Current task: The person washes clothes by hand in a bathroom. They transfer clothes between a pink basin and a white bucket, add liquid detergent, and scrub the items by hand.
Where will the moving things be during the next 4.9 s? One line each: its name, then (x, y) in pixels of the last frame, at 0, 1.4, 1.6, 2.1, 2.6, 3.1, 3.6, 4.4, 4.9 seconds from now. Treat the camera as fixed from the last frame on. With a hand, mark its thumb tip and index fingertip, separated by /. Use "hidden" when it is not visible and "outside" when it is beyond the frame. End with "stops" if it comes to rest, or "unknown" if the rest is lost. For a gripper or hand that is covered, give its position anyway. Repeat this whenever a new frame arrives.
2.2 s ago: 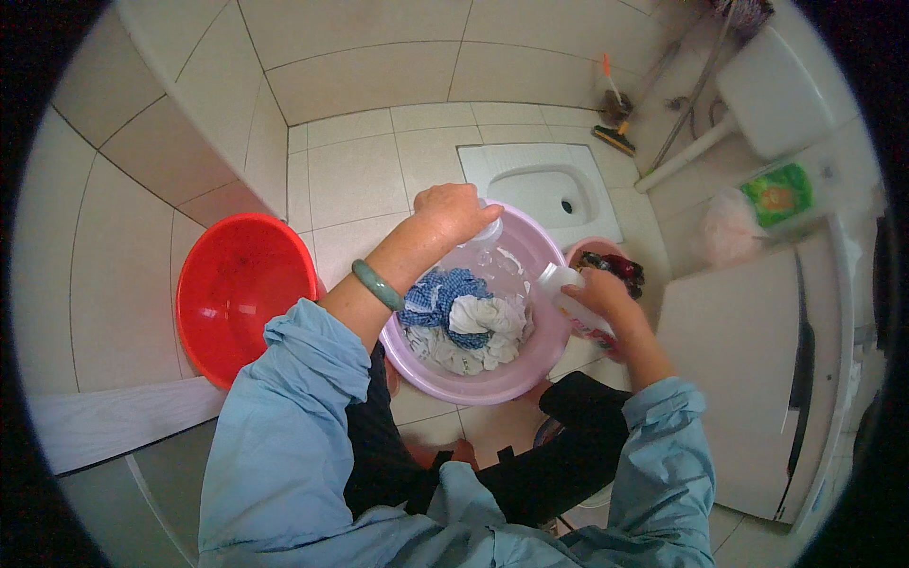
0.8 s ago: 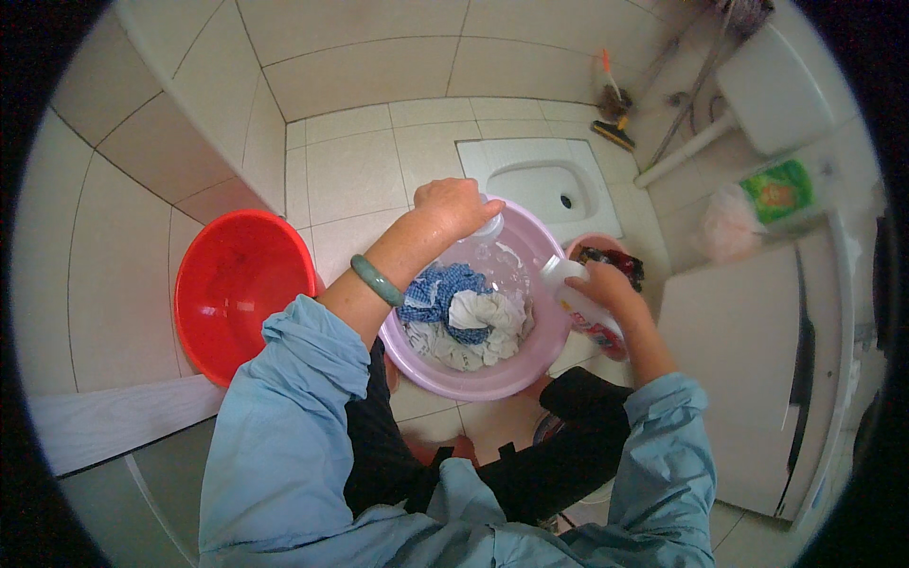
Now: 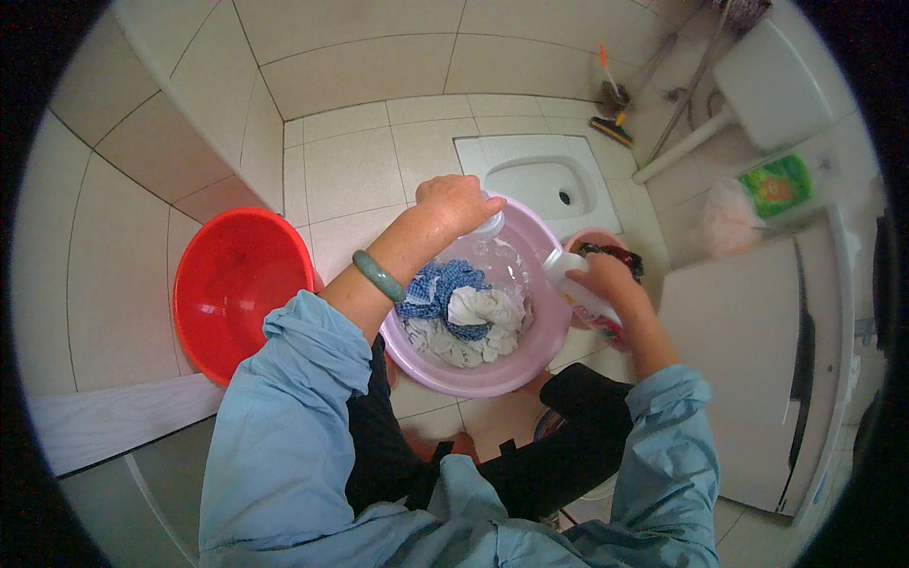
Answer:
left hand: (498, 204)/(466, 202) (502, 202)/(467, 199) (501, 202)/(466, 199) (504, 204)/(470, 200) (503, 205)/(470, 202) (503, 206)/(470, 202) (504, 205)/(471, 201) (512, 205)/(481, 201) (518, 206)/(491, 205)
right hand: (572, 274)/(589, 265) (578, 266)/(594, 265) (577, 265)/(590, 266) (572, 279)/(589, 272) (569, 286)/(586, 279) (569, 285)/(587, 277) (568, 284)/(586, 277) (582, 277)/(587, 278) (570, 286)/(574, 275)

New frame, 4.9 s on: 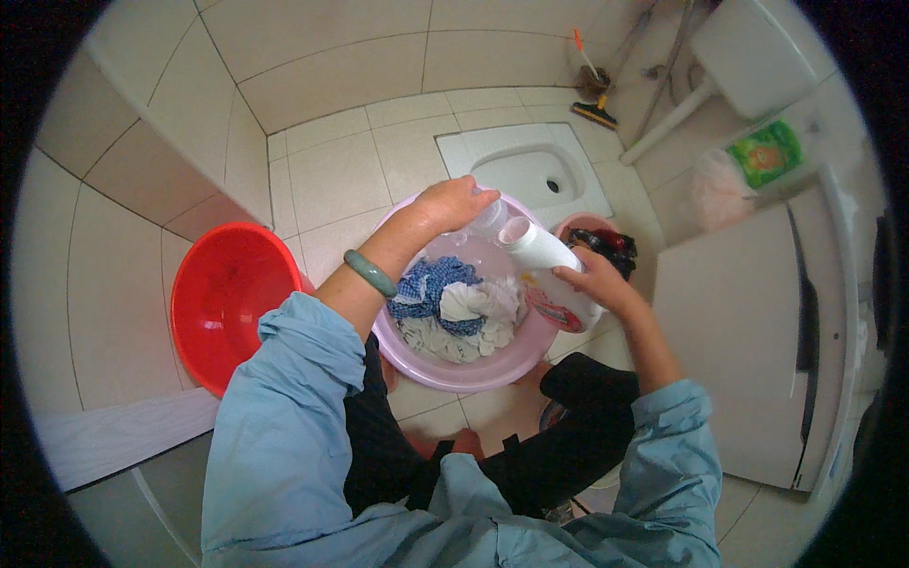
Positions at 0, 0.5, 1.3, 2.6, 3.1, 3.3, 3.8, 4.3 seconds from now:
white detergent bottle: (554, 277) (536, 275) (556, 271) (673, 547) (533, 561) (531, 561) (570, 564) (570, 564)
clear bottle cap: (487, 217) (495, 227) (550, 230) (741, 561) outside outside hidden hidden
bundle of black and floral clothes: hidden hidden (626, 448) (626, 448) (626, 448) (626, 448) (626, 448) (590, 427)
left hand: (495, 195)/(469, 197) (508, 209)/(488, 209) (495, 219)/(500, 187) (679, 526)/(712, 526) (657, 359)/(675, 343) (605, 300)/(615, 281) (536, 282)/(537, 269) (502, 282)/(500, 273)
right hand: (557, 272)/(560, 260) (547, 281)/(549, 264) (528, 283)/(535, 265) (636, 559)/(645, 542) outside/(532, 566) (535, 563)/(533, 563) (552, 544)/(543, 536) (588, 415)/(610, 398)

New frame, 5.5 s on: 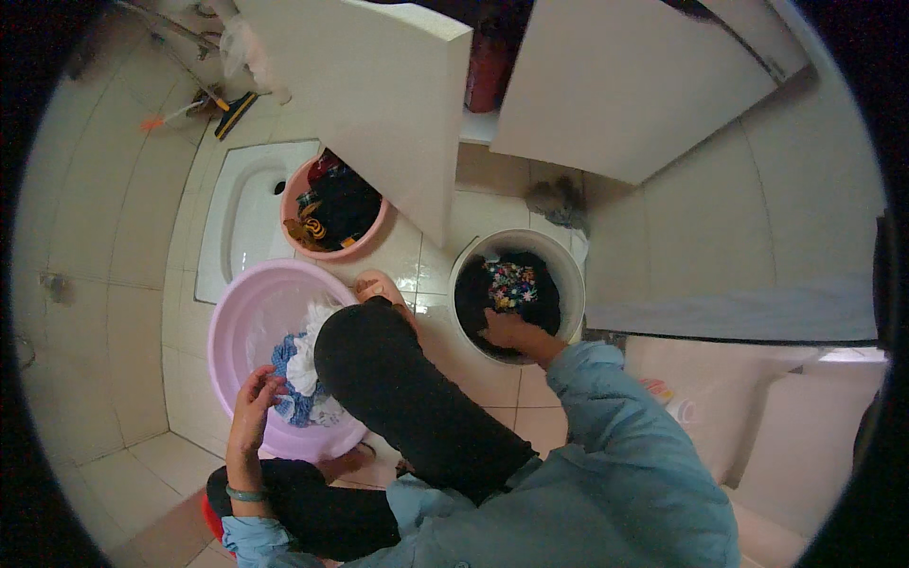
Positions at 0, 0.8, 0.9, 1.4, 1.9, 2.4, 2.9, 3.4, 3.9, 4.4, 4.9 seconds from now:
white bucket with blue label: (517, 295) (517, 295) (517, 295) (538, 340) (541, 348) (524, 341) (516, 321) (529, 322) (511, 305) (472, 301) (519, 275)
bundle of black and floral clothes: (508, 298) (502, 309) (503, 307) (524, 346) (526, 341) (527, 335) (622, 295) (541, 292) (502, 309) (472, 304) (510, 278)
left hand: (274, 381)/(276, 367) (281, 383)/(284, 373) (278, 361)/(279, 347) (491, 313)/(468, 277) (524, 337)/(517, 298) (467, 307)/(459, 298) (465, 305)/(455, 297) (471, 307)/(457, 295) (454, 299)/(438, 290) (417, 319)/(410, 310) (461, 303)/(434, 280)
right hand: (484, 336)/(491, 313) (472, 301)/(482, 268) (473, 295)/(485, 269) (491, 314)/(497, 294) unknown

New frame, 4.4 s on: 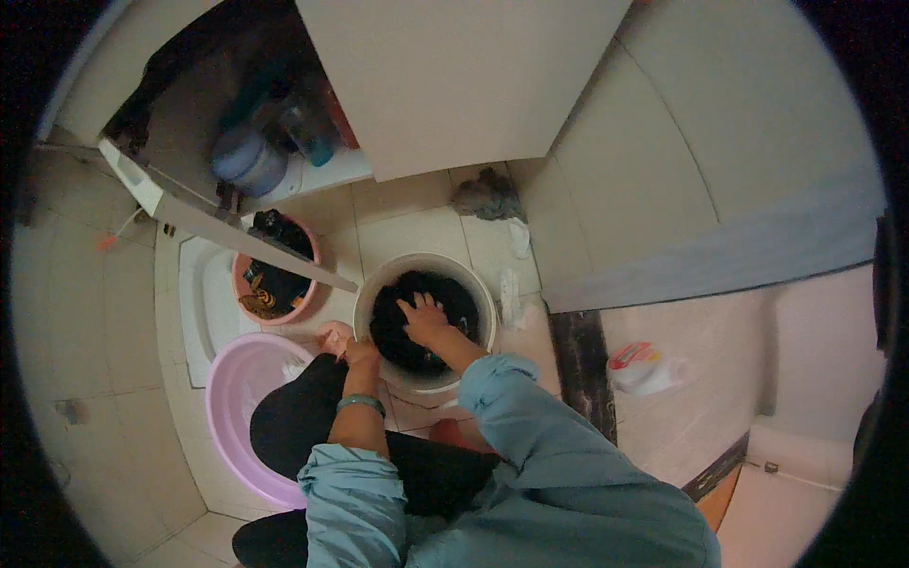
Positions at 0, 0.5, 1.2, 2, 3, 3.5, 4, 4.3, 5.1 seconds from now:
white bucket with blue label: (425, 321) (480, 174) stops
bundle of black and floral clothes: (423, 324) (450, 290) (460, 242) stops
small salmon-pink basin: (276, 270) (276, 270) (276, 270) (276, 270) (285, 287) (239, 281) (172, 266) (156, 162) (426, 194)
pile of dark plaid and yellow-striped clothes: (276, 267) (276, 267) (276, 267) (269, 275) (285, 286) (233, 283) (163, 249) (167, 89) (438, 164)
left hand: (377, 353)/(369, 347) (402, 329)/(372, 315) (246, 456)/(229, 435) (253, 475)/(247, 460) (263, 306)/(270, 312) (225, 305)/(233, 308) (129, 343)/(145, 342) (41, 338)/(71, 341) (292, 282)/(306, 306)
right hand: (403, 331)/(397, 301) (415, 309)/(406, 279) (268, 307)/(260, 275) (268, 278)/(260, 259) (281, 300)/(285, 280) (237, 286)/(236, 264) (147, 292)/(141, 260) (85, 220)/(92, 161) (366, 214)/(361, 172)

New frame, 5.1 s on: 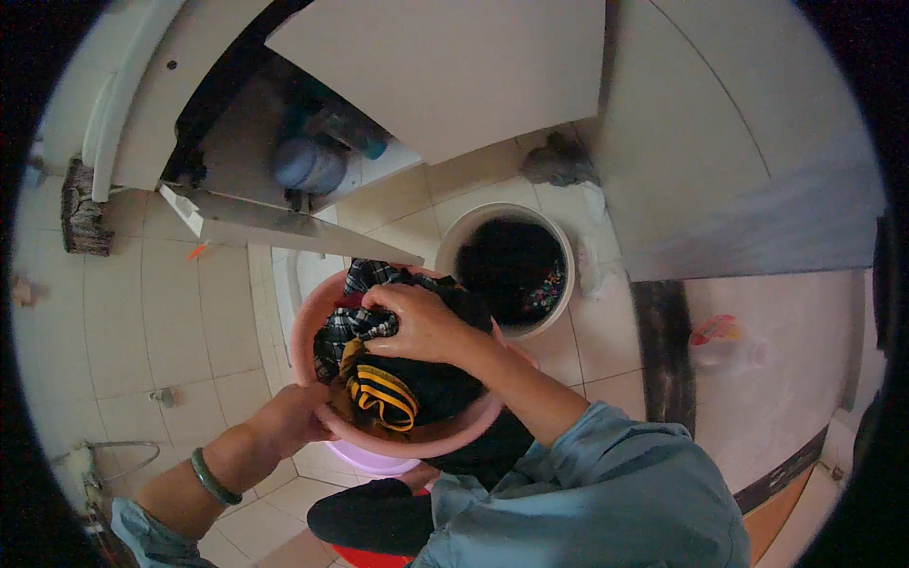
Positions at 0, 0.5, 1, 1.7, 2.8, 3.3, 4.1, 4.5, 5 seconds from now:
small salmon-pink basin: (398, 361) (389, 374) (389, 370) (421, 324) (463, 248) (468, 241) stops
pile of dark plaid and yellow-striped clothes: (402, 346) (394, 356) (398, 354) (424, 305) (466, 241) (467, 239) (463, 246) stops
blue checked garment: (403, 416) (403, 416) (403, 416) (403, 416) (403, 416) (403, 416) (550, 382) (526, 363) (536, 381)
white garment: (390, 380) (390, 380) (390, 380) (390, 380) (390, 380) (390, 380) (567, 394) (503, 358) (517, 367)
pale patterned garment: (409, 414) (409, 414) (409, 414) (409, 414) (409, 414) (409, 414) (520, 471) (528, 450) (429, 480)
left hand: (329, 389)/(342, 392) (331, 399)/(349, 412) (332, 398)/(351, 410) (348, 372)/(359, 364) (428, 282)/(433, 280) (412, 371)/(387, 343) (438, 428)/(431, 419) (416, 421)/(435, 421) (489, 462)/(467, 467)
right hand: (373, 345)/(371, 306) (386, 337)/(386, 293) (390, 341)/(396, 294) (387, 327)/(381, 286) (449, 259)/(445, 225) (441, 253)/(440, 212) (447, 399)/(443, 393) (442, 393)/(458, 379) (507, 443)/(497, 428)

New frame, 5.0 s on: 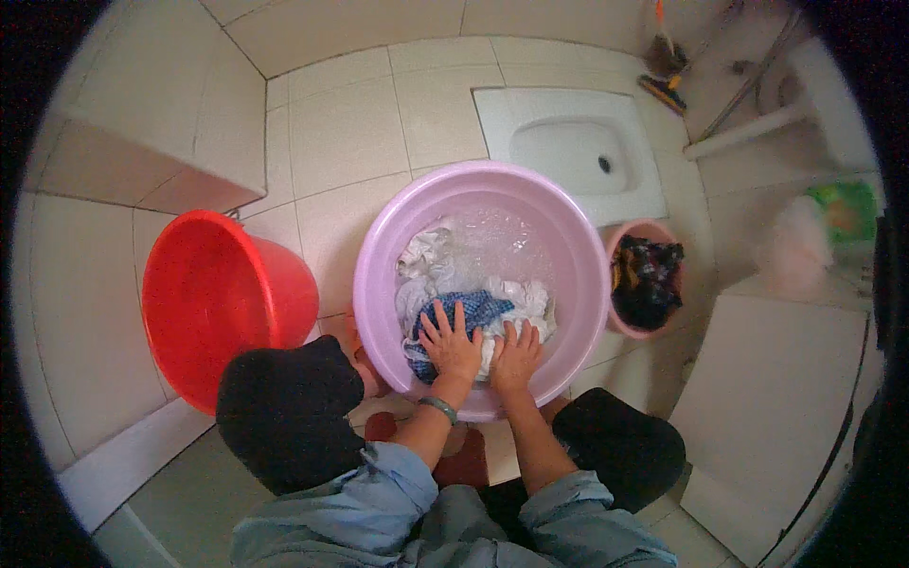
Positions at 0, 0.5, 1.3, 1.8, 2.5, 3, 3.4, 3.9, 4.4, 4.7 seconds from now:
blue checked garment: (457, 321) (474, 322) (457, 331) (465, 331) (471, 314) stops
white garment: (518, 315) (495, 294) (479, 300) (484, 296) (479, 261) (531, 246) (514, 288) (503, 300) (516, 282) (500, 282)
left hand: (475, 328)/(457, 307) (455, 292)/(448, 295) (450, 298)/(445, 299) (453, 289)/(450, 294) (451, 295)/(445, 296) (455, 288)/(450, 293) (456, 288)/(450, 290) (452, 297)/(446, 300) stops
right hand: (498, 338)/(508, 325) (472, 259)/(480, 257) (471, 293)/(480, 282) (480, 295)/(489, 292) (487, 237)/(490, 247) (551, 290)/(549, 286) (497, 255)/(511, 238) (482, 296)/(483, 279) (497, 328)/(503, 313) (479, 301)/(486, 293)

